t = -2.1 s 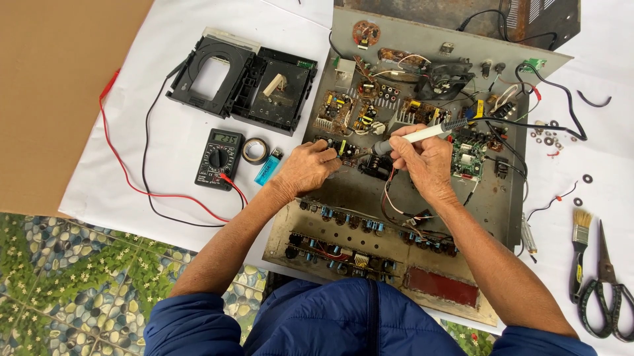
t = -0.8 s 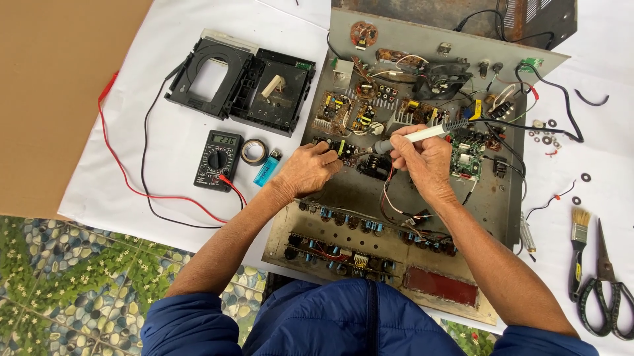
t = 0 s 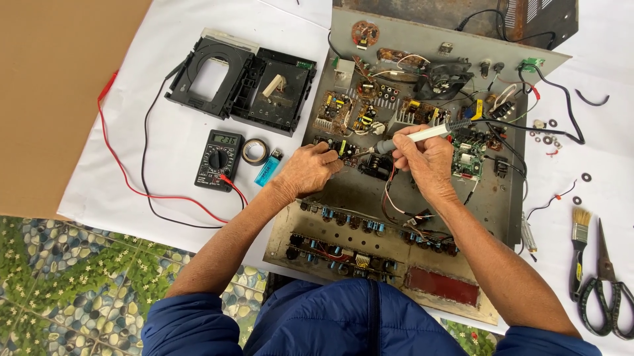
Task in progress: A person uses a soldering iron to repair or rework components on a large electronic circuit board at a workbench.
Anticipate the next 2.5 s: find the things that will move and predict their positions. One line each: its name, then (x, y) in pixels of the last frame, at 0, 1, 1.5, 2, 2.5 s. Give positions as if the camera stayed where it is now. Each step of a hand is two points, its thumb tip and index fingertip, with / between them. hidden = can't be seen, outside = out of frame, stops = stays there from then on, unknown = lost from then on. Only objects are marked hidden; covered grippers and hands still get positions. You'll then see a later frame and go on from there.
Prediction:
white and grey soldering iron: (414, 137) (415, 135) (414, 136) (414, 136) (431, 131)
left hand: (333, 166)/(336, 168) (335, 164)/(335, 169) (334, 164)/(337, 168) (344, 158)/(349, 160) (328, 132)/(350, 135)
right hand: (397, 136)/(398, 136) (398, 134)/(398, 136) (397, 135)/(397, 137) (397, 135)/(397, 137) (416, 127)/(412, 128)

